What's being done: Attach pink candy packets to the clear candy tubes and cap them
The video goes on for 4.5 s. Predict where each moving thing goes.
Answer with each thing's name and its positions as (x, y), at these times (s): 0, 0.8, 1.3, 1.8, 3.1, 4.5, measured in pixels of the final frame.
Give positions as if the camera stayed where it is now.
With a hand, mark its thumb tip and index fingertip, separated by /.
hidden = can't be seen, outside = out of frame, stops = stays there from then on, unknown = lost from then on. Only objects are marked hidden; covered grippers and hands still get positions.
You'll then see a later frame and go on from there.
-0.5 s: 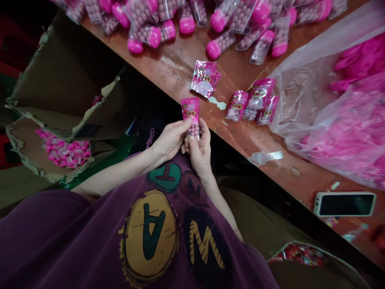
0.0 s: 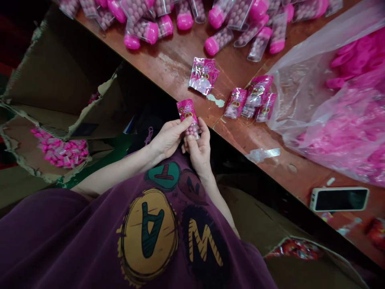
candy tube with pink printed sleeve: (188, 120) (194, 125) (200, 125) (236, 91) hidden hidden
clear candy tube with pink cap: (218, 42) (218, 42) (218, 42) (218, 42) (218, 42) (249, 81)
left hand: (196, 113)/(192, 126) (203, 125)/(195, 134) (209, 127)/(206, 130) (260, 90)/(245, 94) (82, 73)/(86, 72) (211, 47)/(212, 42)
right hand: (189, 133)/(196, 116) (191, 134)/(197, 118) (196, 139)/(202, 122) (253, 87)/(264, 86) (138, 130)/(135, 129) (247, 80)/(254, 65)

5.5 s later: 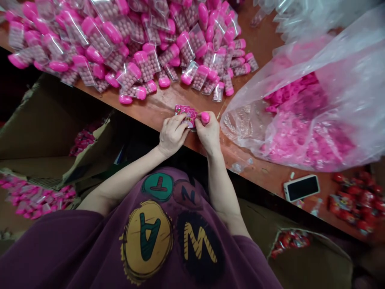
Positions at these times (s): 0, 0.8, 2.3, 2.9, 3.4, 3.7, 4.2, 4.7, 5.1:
clear candy tube with pink cap: (205, 120) (204, 119) hidden (221, 136) (221, 142) (221, 142) (207, 143) (204, 143) (202, 142)
pink printed candy packet: (190, 116) (190, 117) (206, 114) (206, 124) (209, 136) (208, 138) (205, 133) stops
left hand: (189, 128)/(190, 126) (189, 128)/(190, 128) (208, 118)/(201, 125) (213, 128)/(206, 135) (217, 130)/(206, 140) (211, 132)/(203, 140) (206, 123)/(198, 133) stops

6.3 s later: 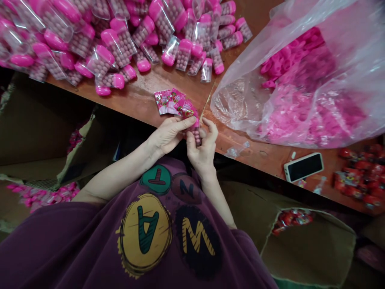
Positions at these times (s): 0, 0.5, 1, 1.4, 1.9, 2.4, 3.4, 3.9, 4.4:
clear candy tube with pink cap: (196, 132) (192, 132) (189, 131) (189, 134) (189, 130) (188, 128) (182, 130) (183, 130) (181, 137)
pink printed candy packet: (187, 112) (181, 113) (182, 117) (181, 117) (189, 117) (185, 113) (178, 117) (180, 118) (175, 126)
left hand: (200, 116)/(198, 123) (194, 119)/(193, 127) (191, 125)/(192, 127) (191, 120)/(190, 125) (201, 124)/(194, 129) (196, 119)/(190, 126) (187, 121)/(183, 128) (185, 123)/(188, 128) (173, 109)/(167, 121)
right hand: (188, 132)/(201, 119) (184, 133)/(196, 118) (185, 134)/(192, 122) (181, 136)/(192, 121) (186, 134)/(194, 120) (183, 136)/(191, 121) (178, 139)/(188, 119) (181, 138)/(190, 119) (181, 141)/(182, 130)

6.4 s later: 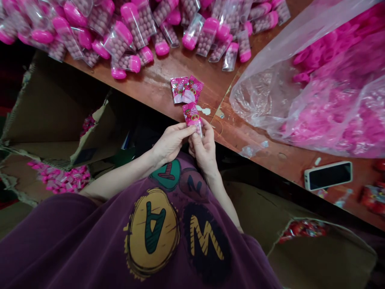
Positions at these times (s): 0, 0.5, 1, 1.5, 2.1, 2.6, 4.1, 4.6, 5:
clear candy tube with pink cap: (194, 125) (191, 127) (187, 128) (176, 124) hidden hidden hidden hidden hidden
pink printed candy packet: (192, 116) (189, 118) (185, 123) (175, 120) hidden hidden hidden hidden hidden
clear candy tube with pink cap: hidden hidden hidden hidden (140, 61) (199, 116) (210, 89) (220, 90) (241, 98)
pink printed candy packet: hidden hidden hidden hidden hidden hidden (198, 87) (198, 87) (209, 87)
pink printed candy packet: hidden hidden hidden hidden hidden hidden hidden (203, 89) (211, 91)
stack of pink candy packets: (186, 90) (186, 90) (186, 90) (186, 90) (186, 90) (186, 90) (180, 87) (183, 83) (173, 88)
left hand: (200, 123)/(198, 128) (198, 122)/(196, 127) (193, 120)/(191, 126) (180, 117)/(181, 129) (100, 92)/(104, 92) (154, 83)/(159, 82) (184, 105)/(185, 101) (189, 94)/(191, 90) (205, 84)/(208, 85)

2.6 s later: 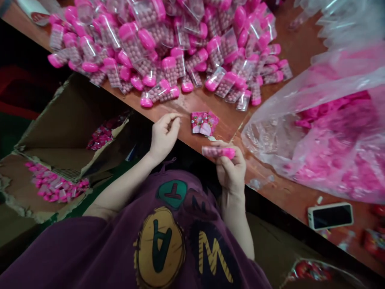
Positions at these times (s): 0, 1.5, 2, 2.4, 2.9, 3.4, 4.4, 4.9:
clear candy tube with pink cap: (218, 153) (224, 124) (234, 128) (253, 138) (249, 145) (245, 139) (236, 162) (227, 170)
pink printed candy packet: hidden (219, 127) (219, 127) (226, 126) (232, 148) (215, 145) (225, 162) (219, 152)
pink printed candy packet: hidden hidden (219, 124) (226, 128) (238, 134) (226, 137) (230, 141) (230, 141)
stack of pink candy packets: (204, 124) (199, 121) (203, 119) (195, 123) stops
left hand: (180, 118)/(183, 116) (200, 136)/(201, 132) (207, 128)/(208, 124) (221, 120)/(223, 121) (237, 142)/(231, 141) (216, 134)/(206, 141) (223, 154)/(213, 160) (217, 142)/(207, 152)
right hand: (218, 153)/(219, 151) (222, 126)/(219, 121) (228, 126)/(228, 123) (245, 129)/(249, 127) (236, 140)/(244, 133) (234, 133)/(236, 128) (227, 158)/(226, 150) (230, 164)/(224, 164)

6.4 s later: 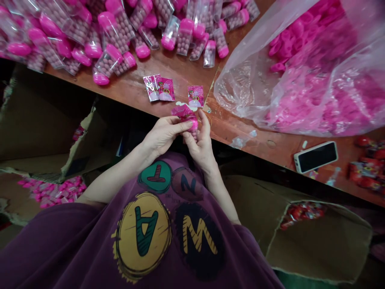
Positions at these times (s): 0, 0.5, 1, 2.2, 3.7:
clear candy tube with pink cap: (193, 131) (189, 131) (190, 129) (186, 128) (192, 101)
pink printed candy packet: (184, 114) (182, 110) (183, 108) (184, 121) (189, 97)
left hand: (196, 121)/(193, 121) (195, 118)/(190, 126) (193, 114)/(192, 124) (194, 125)/(190, 135) (195, 93)/(187, 107)
right hand: (184, 133)/(197, 111) (186, 131)/(193, 113) (191, 131)/(193, 114) (187, 131)/(191, 117) (190, 102)/(194, 98)

